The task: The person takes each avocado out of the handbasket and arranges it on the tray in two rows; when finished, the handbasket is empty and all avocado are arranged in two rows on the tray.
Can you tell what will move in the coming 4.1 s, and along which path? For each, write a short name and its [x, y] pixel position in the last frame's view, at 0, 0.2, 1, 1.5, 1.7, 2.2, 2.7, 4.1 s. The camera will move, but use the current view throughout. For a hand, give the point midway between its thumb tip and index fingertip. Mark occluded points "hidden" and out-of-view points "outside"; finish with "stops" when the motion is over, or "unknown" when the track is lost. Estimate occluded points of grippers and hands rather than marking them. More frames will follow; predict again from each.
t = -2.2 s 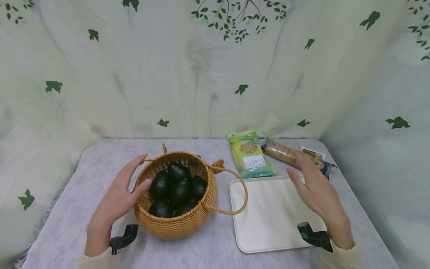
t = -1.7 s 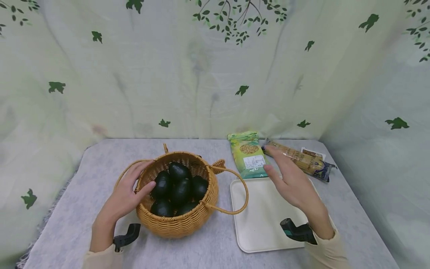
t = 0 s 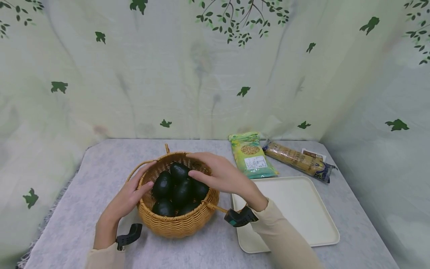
right hand: [182, 165] [176, 167] [165, 173] [166, 180] [165, 182] [167, 189] [165, 190] [165, 194]

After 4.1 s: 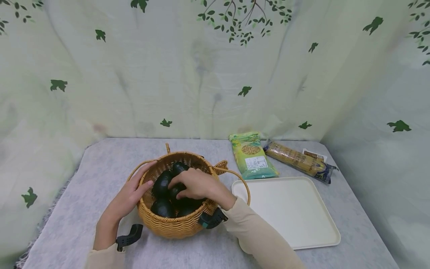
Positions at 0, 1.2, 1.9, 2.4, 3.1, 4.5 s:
dark green avocado: [179, 194] [177, 194] [175, 192] [177, 192] [193, 187] [228, 183]
right hand: [166, 194] [166, 188] [168, 183] [173, 182] [188, 177] [227, 174]

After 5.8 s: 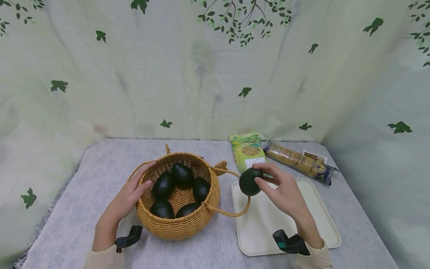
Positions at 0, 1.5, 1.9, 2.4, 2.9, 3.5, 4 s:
dark green avocado: [251, 182] [260, 188] [260, 191] [260, 191] [259, 191] [260, 192] [262, 193]
right hand: [248, 174] [251, 176] [250, 178] [251, 178] [248, 188] stops

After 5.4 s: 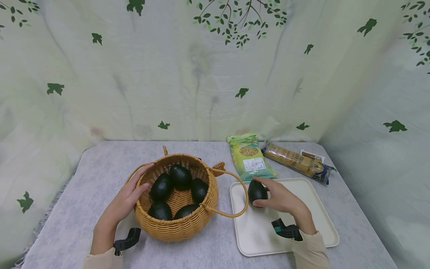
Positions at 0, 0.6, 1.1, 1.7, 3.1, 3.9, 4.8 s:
right hand: [247, 189] [249, 186] [247, 172] [229, 160] [178, 165] [164, 171] [158, 174]

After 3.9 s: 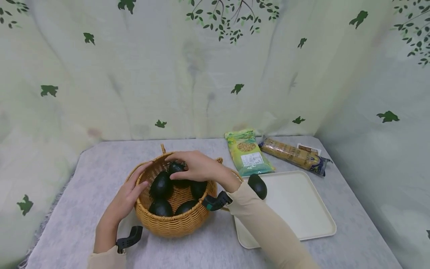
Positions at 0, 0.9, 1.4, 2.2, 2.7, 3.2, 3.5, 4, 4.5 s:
dark green avocado: [179, 173] [179, 173] [179, 173] [176, 176] [176, 178] [176, 181] [176, 183] stops
right hand: [162, 169] [156, 173] [158, 175] [159, 178] [161, 181] [164, 184] [164, 185] stops

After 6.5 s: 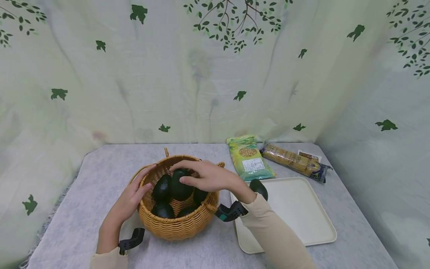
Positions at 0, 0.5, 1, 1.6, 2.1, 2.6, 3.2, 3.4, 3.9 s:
dark green avocado: [181, 185] [186, 183] [194, 180] [205, 178] [216, 176] [228, 177] [244, 181] [249, 180] [261, 179]
right hand: [169, 175] [174, 172] [183, 170] [197, 169] [209, 167] [222, 168] [240, 172] [246, 170] [256, 168]

